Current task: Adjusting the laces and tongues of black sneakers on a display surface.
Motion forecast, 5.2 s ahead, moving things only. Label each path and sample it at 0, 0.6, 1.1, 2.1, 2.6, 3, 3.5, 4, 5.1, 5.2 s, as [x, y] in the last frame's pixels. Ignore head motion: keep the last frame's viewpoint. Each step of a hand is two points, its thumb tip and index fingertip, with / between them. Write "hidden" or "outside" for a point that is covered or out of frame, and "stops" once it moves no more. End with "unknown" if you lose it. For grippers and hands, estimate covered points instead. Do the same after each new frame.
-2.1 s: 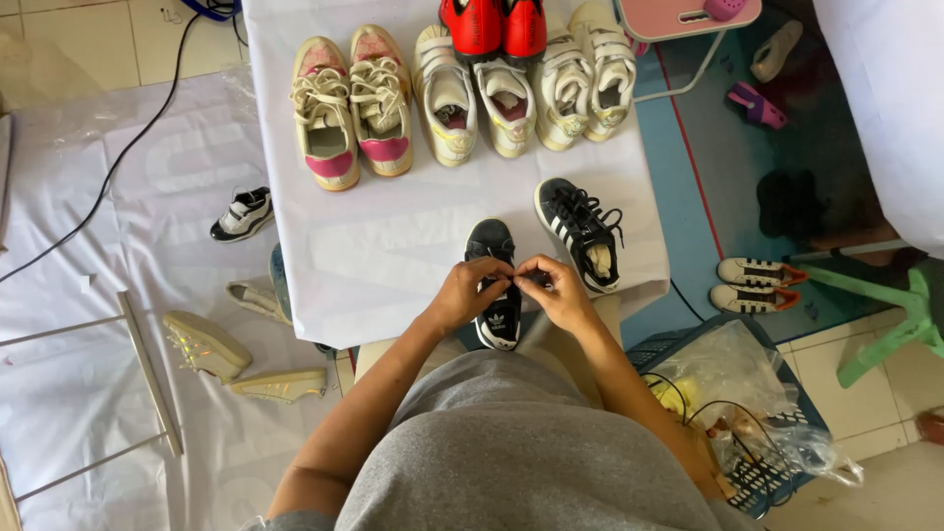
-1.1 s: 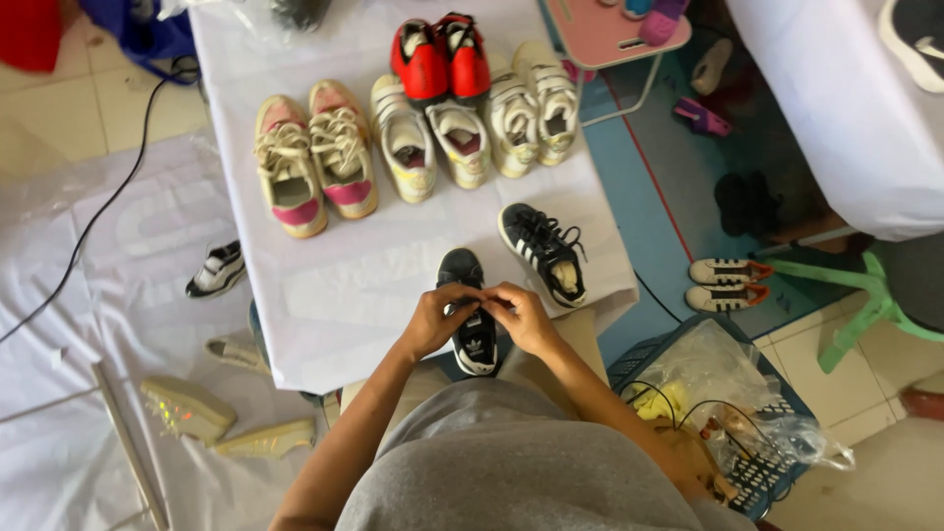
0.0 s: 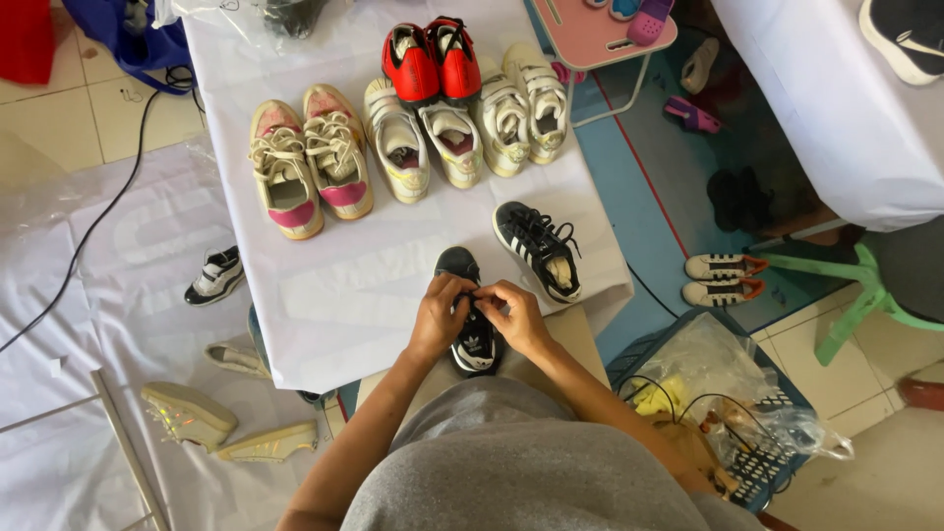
left hand: [466, 299]/[474, 289] [463, 299]/[470, 289] [463, 295]/[460, 287] [449, 293]/[447, 284] [471, 340]/[473, 322] [467, 342]/[469, 323] [472, 343]/[472, 328] [468, 341]/[472, 327] [466, 361]/[476, 342] [466, 363]/[476, 340]
right hand: [477, 303]/[474, 296] [474, 300]/[473, 293] [477, 303]/[473, 292] [504, 326]/[501, 315] [480, 333]/[473, 329] [476, 352]/[467, 335] [490, 351]/[484, 337] [483, 358]/[478, 347] stops

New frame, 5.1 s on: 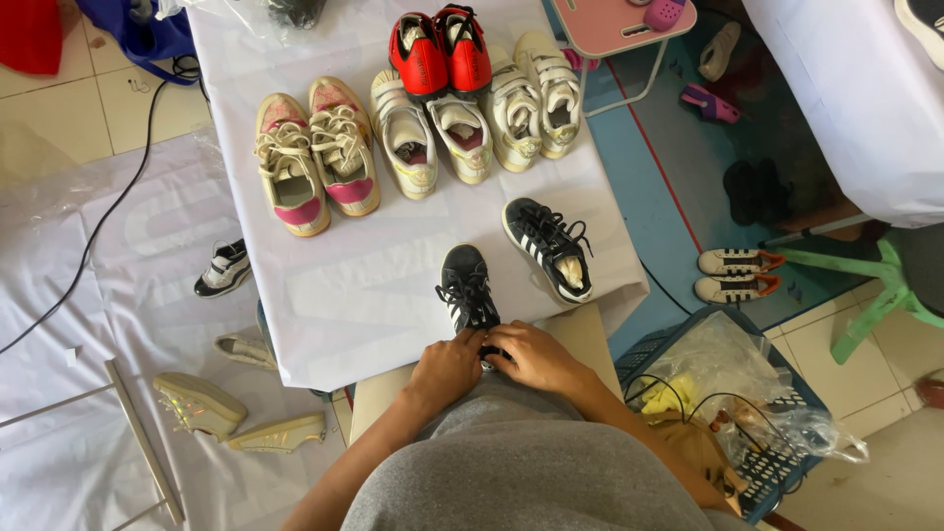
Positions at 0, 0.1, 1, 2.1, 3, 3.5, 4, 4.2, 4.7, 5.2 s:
black sneaker with white stripes: [470, 304] [470, 303] [473, 305] [473, 302] [472, 304] [471, 301] [471, 303] [468, 301] [470, 302] [451, 310]
left hand: [471, 356]/[481, 336] [470, 358]/[481, 335] [483, 366]/[481, 340] [471, 326]/[479, 309] [474, 314]/[474, 313] [485, 325]/[474, 310] [479, 326]/[473, 312] [474, 327]/[471, 313] [477, 330]/[471, 312] [439, 317]/[446, 304]
right hand: [487, 357]/[487, 347] [488, 357]/[487, 347] [486, 366]/[490, 350] [491, 372]/[492, 340] [480, 370]/[484, 334] [478, 369]/[480, 341] [483, 373]/[480, 348] [484, 374]/[481, 350] [474, 370]/[475, 344] [555, 314]/[557, 283]

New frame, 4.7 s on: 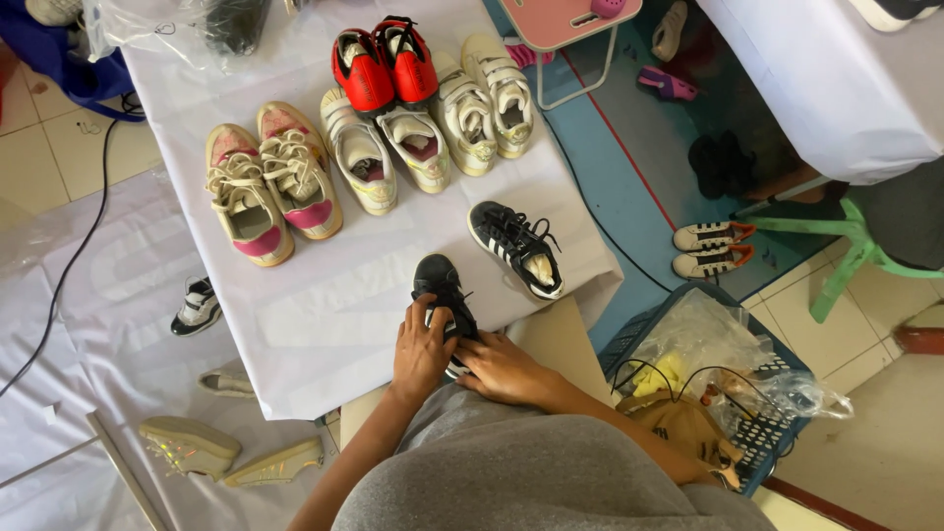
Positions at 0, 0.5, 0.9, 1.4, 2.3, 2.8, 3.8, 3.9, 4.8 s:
black sneaker with white stripes: [444, 311] [420, 322] [349, 284] [345, 295] [303, 281] stops
black sneaker with white stripes: [516, 249] [512, 256] [526, 243] [526, 243] [545, 263] [544, 272] [470, 262] [447, 267] [424, 275]
crumpled cream paper wad: [540, 267] [540, 267] [549, 264] [551, 266] [551, 289] [550, 299] [477, 285] [453, 291] [432, 304]
left hand: [455, 338]/[446, 322] [413, 332]/[418, 318] [356, 301]/[352, 291] [360, 304]/[335, 288] [389, 348]/[341, 342] [387, 353]/[340, 343] [316, 319]/[276, 312] [328, 317]/[290, 312] [406, 326]/[415, 310]
right hand: [457, 379]/[455, 353] [528, 314]/[526, 282] [539, 296]/[550, 256] [538, 288]/[548, 254] [540, 324]/[554, 295] [537, 331]/[549, 298] [476, 327]/[481, 302] [457, 336]/[461, 310] [441, 343]/[447, 295]

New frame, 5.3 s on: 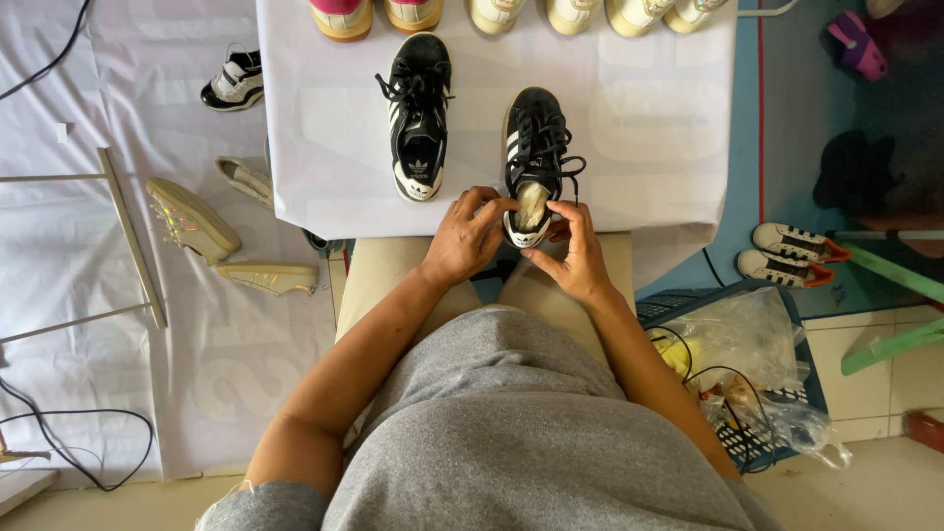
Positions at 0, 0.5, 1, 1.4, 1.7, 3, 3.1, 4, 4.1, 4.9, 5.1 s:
left hand: [495, 222]/[518, 203] [495, 223]/[519, 202] [496, 222]/[520, 203] [521, 211]/[535, 204] [539, 189]/[558, 167] stops
right hand: [524, 249]/[551, 201] [525, 250]/[553, 203] [528, 249]/[554, 202] [535, 242]/[552, 213] [535, 233]/[553, 224] [541, 221]/[558, 205] stops

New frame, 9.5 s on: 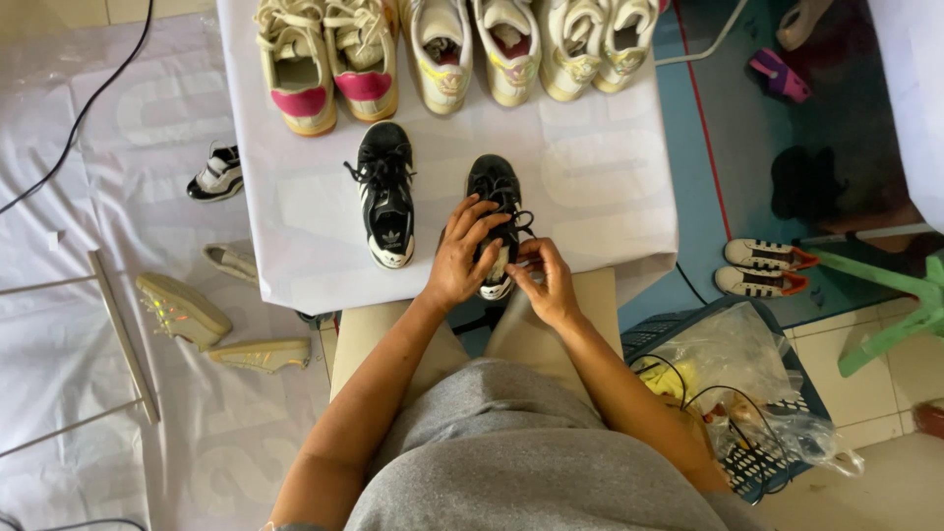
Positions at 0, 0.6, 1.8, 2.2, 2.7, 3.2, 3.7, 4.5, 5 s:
crumpled cream paper wad: [497, 264] [497, 264] [497, 264] [497, 264] [490, 266] [485, 257] [499, 253] [496, 259] [522, 263]
left hand: [498, 238]/[509, 217] [498, 241]/[509, 219] [491, 249]/[488, 231] [488, 247]/[478, 252] [477, 242]/[477, 258] [468, 251]/[490, 240] [480, 251]/[502, 235] [470, 255]/[499, 238] [482, 248]/[489, 236]
right hand: [507, 267]/[520, 253] [502, 268]/[517, 254] [511, 265]/[522, 260] [507, 267]/[524, 265] [499, 284]/[507, 270] [474, 273]/[508, 248] [492, 270]/[521, 251] [477, 287]/[504, 256] [549, 254]/[567, 270]

